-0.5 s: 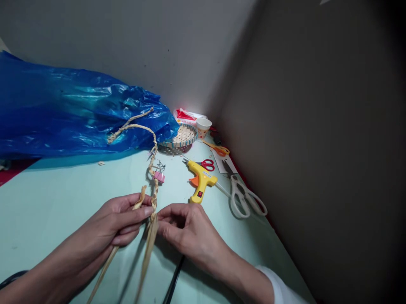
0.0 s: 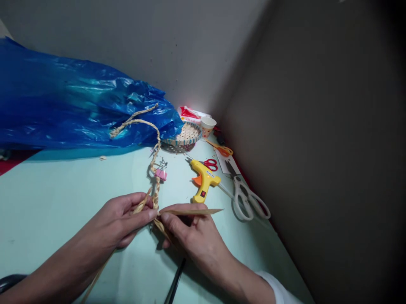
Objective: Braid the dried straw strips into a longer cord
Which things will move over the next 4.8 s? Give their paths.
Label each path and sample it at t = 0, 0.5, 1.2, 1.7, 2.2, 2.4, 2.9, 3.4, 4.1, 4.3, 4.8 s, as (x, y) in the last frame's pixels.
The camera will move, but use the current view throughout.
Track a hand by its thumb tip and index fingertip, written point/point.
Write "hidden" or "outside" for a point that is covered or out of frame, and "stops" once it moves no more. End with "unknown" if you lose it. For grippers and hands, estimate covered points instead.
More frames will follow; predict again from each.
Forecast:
dried straw strip: (107, 262) (107, 258) (107, 263) (100, 275) (132, 210) (348, 291) (165, 275) (183, 283) (173, 266) (168, 266) outside
left hand: (167, 217)/(155, 215) (165, 212)/(156, 213) (163, 212)/(164, 218) (158, 206)/(153, 213) (159, 208)/(155, 214) (162, 211)/(153, 215) (166, 212)/(156, 206) (162, 211)/(157, 200) (163, 209)/(158, 204) (166, 210)/(159, 204) (168, 214)/(157, 208)
right hand: (159, 217)/(160, 236) (158, 208)/(153, 215) (155, 214)/(157, 230) (189, 179)/(183, 181) (175, 164)/(177, 174) (340, 130)/(311, 151) (163, 217)/(161, 230) (168, 223)/(166, 233) (164, 212)/(164, 228) (155, 210)/(164, 230) (162, 219)/(156, 222)

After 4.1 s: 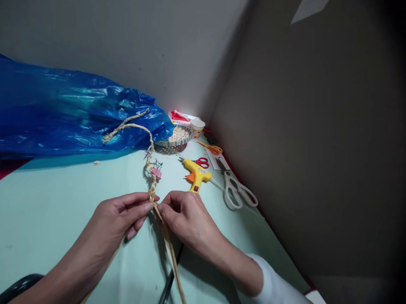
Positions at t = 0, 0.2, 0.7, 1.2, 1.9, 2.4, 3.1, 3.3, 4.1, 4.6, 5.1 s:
dried straw strip: (171, 253) (167, 253) (180, 295) (183, 267) (188, 264) hidden hidden hidden hidden hidden hidden
left hand: (159, 204)/(154, 201) (162, 204)/(156, 201) (164, 207)/(154, 204) (157, 203)/(150, 202) (155, 202)/(150, 201) (162, 208)/(158, 210) (159, 207)/(161, 207) (158, 205)/(156, 206) (154, 206)/(148, 210) (149, 214)/(140, 237) (132, 235)/(152, 231)
right hand: (160, 207)/(161, 221) (152, 205)/(161, 223) (159, 214)/(153, 218) (159, 208)/(156, 216) (144, 213)/(159, 211) (161, 215)/(162, 218) (160, 219)/(155, 215) (155, 221)/(150, 221) (152, 215)/(152, 228) (154, 208)/(161, 223) (149, 207)/(142, 227)

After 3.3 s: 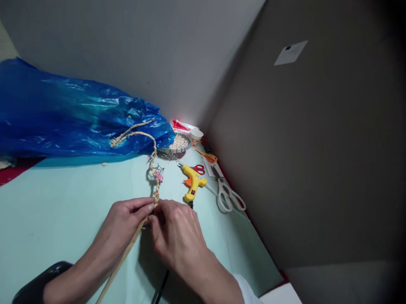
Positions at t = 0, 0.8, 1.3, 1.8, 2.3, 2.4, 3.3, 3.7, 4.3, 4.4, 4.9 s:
left hand: (162, 203)/(159, 205) (157, 204)/(151, 209) (153, 211)/(143, 231) (135, 230)/(152, 228) (157, 201)/(152, 210) (164, 202)/(157, 211) (169, 210)/(162, 217) (163, 207)/(161, 212) (161, 205)/(158, 196) (157, 205)/(154, 195) (148, 216)/(148, 228)
right hand: (157, 218)/(152, 219) (155, 213)/(154, 224) (158, 206)/(163, 219) (154, 205)/(148, 221) (157, 204)/(154, 223) (158, 202)/(155, 223) (160, 226)/(153, 224) (151, 224)/(152, 225) (152, 207)/(153, 212) (152, 209)/(153, 226) (158, 212)/(160, 222)

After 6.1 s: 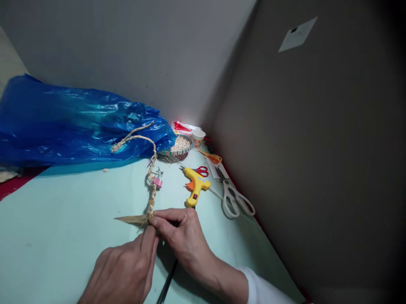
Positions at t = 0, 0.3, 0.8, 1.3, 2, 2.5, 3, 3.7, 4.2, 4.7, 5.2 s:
braided straw cord: (150, 173) (150, 174) (150, 177) (152, 178) (150, 176) (150, 177) (151, 177) (151, 173) (155, 164) (154, 166) (151, 171)
dried straw strip: hidden hidden hidden hidden (169, 292) (171, 286) (173, 265) (162, 213) (163, 204) (164, 203) (164, 206)
left hand: (145, 239)/(156, 240) (154, 226)/(149, 234) (163, 224)/(156, 222) (161, 226)/(154, 231) (145, 219)/(145, 211) (145, 226)/(143, 231) (151, 221)/(148, 235) (159, 181)/(149, 191) (162, 177)/(155, 180) (162, 191)/(153, 198) (154, 201)/(149, 196)
right hand: (151, 220)/(147, 236) (148, 221)/(145, 237) (154, 224)/(139, 235) (149, 257)/(143, 253) (151, 225)/(146, 234) (155, 218)/(153, 231) (141, 213)/(154, 225) (150, 226)/(155, 220) (147, 213)/(151, 208) (147, 211)/(154, 210) (147, 210)/(150, 216)

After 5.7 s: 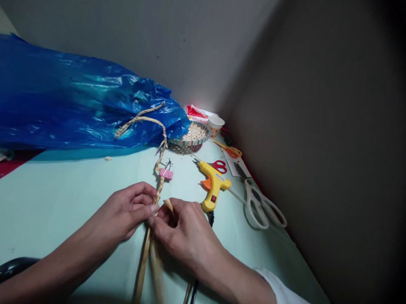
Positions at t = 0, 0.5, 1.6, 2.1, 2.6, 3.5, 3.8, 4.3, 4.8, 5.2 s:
dried straw strip: (171, 209) (177, 212) (178, 208) (180, 205) (172, 209) (158, 230) (161, 220) (164, 219) stops
right hand: (149, 219)/(163, 227) (158, 216)/(158, 227) (168, 219)/(171, 226) (169, 215)/(171, 224) (161, 226)/(165, 225) (157, 230)/(163, 238) (159, 216)/(165, 219) (162, 221)/(163, 228) (162, 222)/(166, 230) (158, 217)/(168, 232)

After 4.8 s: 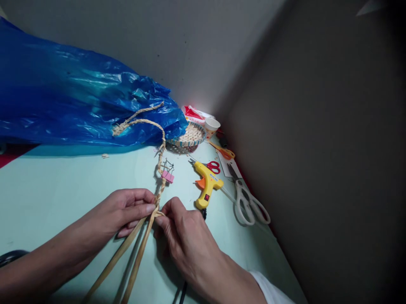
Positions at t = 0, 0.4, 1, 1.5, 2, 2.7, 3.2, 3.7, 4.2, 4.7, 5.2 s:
dried straw strip: (160, 215) (162, 215) (161, 211) (164, 213) (175, 233) (197, 273) (203, 278) (210, 282) (200, 267) hidden hidden
left hand: (168, 204)/(157, 210) (167, 208)/(156, 213) (165, 202)/(156, 213) (168, 208)/(158, 213) (167, 210)/(164, 212) (167, 201)/(160, 214) (166, 203)/(157, 213) (167, 207)/(158, 213) (170, 214)/(158, 214) (168, 209)/(158, 211) (172, 215)/(160, 214)
right hand: (159, 218)/(162, 225) (155, 213)/(164, 227) (153, 208)/(160, 220) (149, 208)/(163, 217) (163, 210)/(167, 216) (154, 214)/(164, 218) (161, 214)/(163, 228) (165, 213)/(160, 226) (171, 205)/(173, 217) (159, 229)/(153, 248) (158, 212)/(161, 213)

